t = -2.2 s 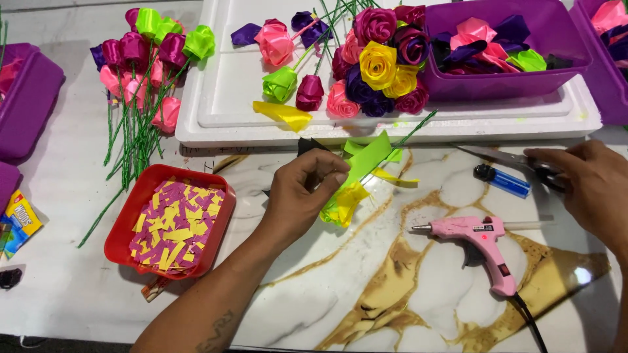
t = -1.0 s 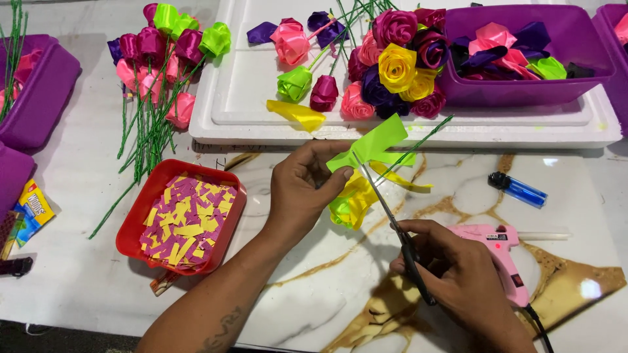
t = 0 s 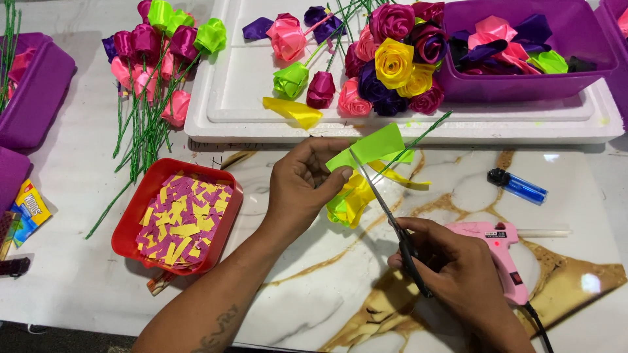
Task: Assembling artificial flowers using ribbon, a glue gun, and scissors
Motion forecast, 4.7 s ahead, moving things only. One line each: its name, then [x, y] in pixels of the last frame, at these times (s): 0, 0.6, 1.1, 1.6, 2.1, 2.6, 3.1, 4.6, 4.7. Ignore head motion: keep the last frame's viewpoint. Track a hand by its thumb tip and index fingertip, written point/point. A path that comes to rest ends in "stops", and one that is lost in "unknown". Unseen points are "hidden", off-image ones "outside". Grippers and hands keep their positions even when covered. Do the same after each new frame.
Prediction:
black-handled scissors: [395, 226] [396, 224] [424, 234] [519, 195] [514, 193] [517, 187] [513, 180] stops
yellow ribbon rose on green stem: [349, 202] [349, 202] [349, 202] [349, 202] [355, 194] [357, 182] [363, 185] [352, 178] [351, 178]
wide lime green ribbon strip: [366, 148] [369, 153] [348, 143] [407, 239] stops
blue lighter: [517, 186] [517, 186] [517, 186] [515, 181] [517, 178] [518, 173] [525, 163] stops
left hand: [352, 170]/[347, 145] [348, 166]/[345, 148] [337, 158]/[328, 136] [399, 234]/[405, 196] [370, 202]/[343, 191] [357, 177]/[360, 158] [349, 184]/[368, 160] [341, 179]/[360, 156] [342, 180]/[361, 152]
right hand: [402, 255]/[397, 223] [402, 253]/[395, 223] [447, 277]/[429, 233] [539, 224]/[538, 209] [539, 216]/[534, 204] [554, 214]/[539, 195] [548, 208]/[533, 182] [542, 205]/[529, 189] [525, 216]/[529, 204]

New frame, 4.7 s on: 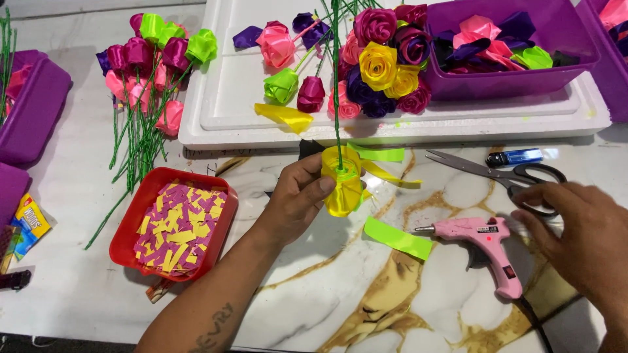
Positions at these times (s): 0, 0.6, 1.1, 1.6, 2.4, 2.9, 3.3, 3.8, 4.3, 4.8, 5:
pink glue gun: [480, 233] [520, 217] [478, 215] [432, 230] [438, 231] stops
yellow ribbon rose on green stem: [341, 181] [353, 186] [355, 192] [356, 193] [358, 198] [356, 196] [357, 196] [358, 197] [359, 198] stops
left hand: [332, 183]/[351, 155] [349, 206]/[352, 161] [362, 221]/[361, 170] [371, 224]/[371, 172] [373, 228]/[373, 176] [374, 226]/[372, 176] [374, 225]/[372, 176] [375, 226]/[371, 178] [374, 228]/[372, 178] [376, 232]/[374, 179] [377, 233]/[376, 179]
right hand: [517, 212]/[520, 199] [517, 250]/[544, 202] [470, 242]/[488, 207] [421, 247]/[444, 215] [429, 243]/[441, 225] [429, 241]/[450, 241] [432, 243]/[441, 248] [431, 242]/[449, 250] [427, 241]/[467, 219] [432, 241]/[440, 245] [430, 241]/[440, 245]

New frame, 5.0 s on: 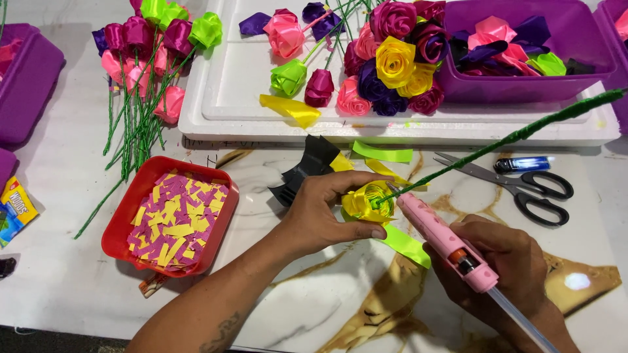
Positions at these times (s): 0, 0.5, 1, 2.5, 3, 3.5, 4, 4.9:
pink glue gun: [446, 241] [443, 244] [443, 245] [450, 250] [455, 249] [503, 252] [505, 231] [519, 229]
yellow ribbon rose on green stem: [369, 203] [370, 206] [369, 206] [368, 203] [369, 205] [367, 199] [361, 189] [373, 201]
left hand: [384, 236]/[386, 181] [386, 240]/[388, 184] [386, 240]/[390, 183] [385, 235]/[388, 181] [385, 236]/[388, 182] [384, 230]/[382, 177] [381, 215]/[366, 165] [380, 232]/[361, 185]
right hand: [435, 246]/[445, 251] [431, 251]/[443, 244] [436, 256]/[446, 246] [437, 261]/[467, 235] [442, 258]/[480, 230] [484, 267]/[529, 232] [515, 247]/[546, 227] [394, 224]/[384, 183]

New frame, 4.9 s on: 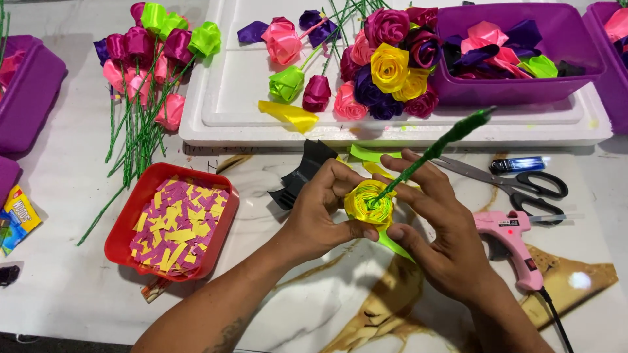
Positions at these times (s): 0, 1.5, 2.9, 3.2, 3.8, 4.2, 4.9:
left hand: [378, 234]/[359, 188] [379, 231]/[363, 194] [376, 230]/[365, 197] [375, 228]/[363, 192] [372, 227]/[387, 188] [368, 215]/[380, 184] [382, 225]/[386, 177]
right hand: [391, 226]/[381, 186] [379, 232]/[378, 192] [386, 233]/[386, 209] [384, 237]/[384, 204] [418, 206]/[415, 187] [394, 200]/[399, 205] [401, 194]/[399, 189]

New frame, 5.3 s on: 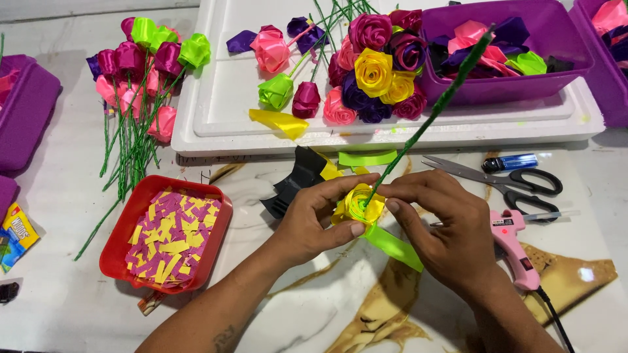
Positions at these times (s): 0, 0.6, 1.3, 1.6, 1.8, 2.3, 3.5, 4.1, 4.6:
pink glue gun: [503, 227] [503, 227] [527, 200] [526, 192] [482, 214] [445, 227] [433, 229] [432, 227] [444, 234]
left hand: [363, 227]/[371, 180] [361, 226]/[370, 186] [356, 216]/[367, 177] [356, 216]/[367, 177] [357, 219]/[369, 178] [359, 221]/[370, 182] [363, 226]/[369, 186] stops
right hand: [390, 201]/[380, 191] [397, 211]/[384, 186] [544, 234]/[584, 215] [527, 225]/[506, 189] [472, 242]/[490, 213] [436, 244]/[459, 213] [420, 239]/[434, 245] [425, 242]/[446, 215] [436, 249]/[445, 234]

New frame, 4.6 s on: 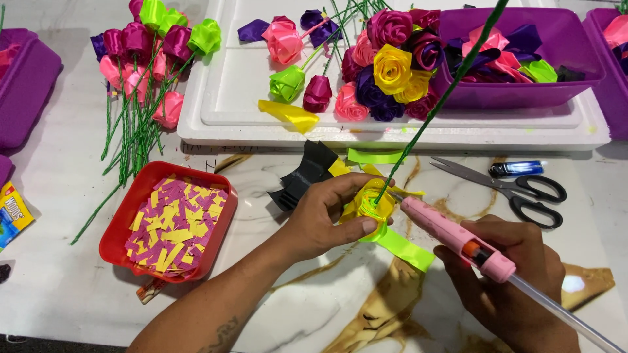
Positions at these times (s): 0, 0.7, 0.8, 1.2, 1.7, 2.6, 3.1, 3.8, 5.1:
pink glue gun: [454, 236] [455, 248] [463, 249] [491, 229] [461, 236] [505, 239] [522, 241] stops
yellow ribbon rose on green stem: [371, 205] [371, 205] [370, 205] [372, 204] [371, 209] [372, 204] [376, 208] [379, 211] [377, 217]
left hand: [375, 225]/[383, 184] [376, 225]/[383, 185] [375, 223]/[382, 184] [378, 225]/[383, 184] [380, 229]/[388, 186] [379, 227]/[379, 179] [380, 232]/[380, 156] [381, 234]/[388, 162] [380, 238]/[391, 167]
right hand: [444, 250]/[454, 236] [442, 258]/[482, 236] [448, 264]/[455, 257] [474, 255]/[503, 232] [459, 264]/[476, 245] [512, 248]/[538, 246] [397, 227]/[379, 175] [398, 226]/[384, 182] [398, 229]/[390, 200]

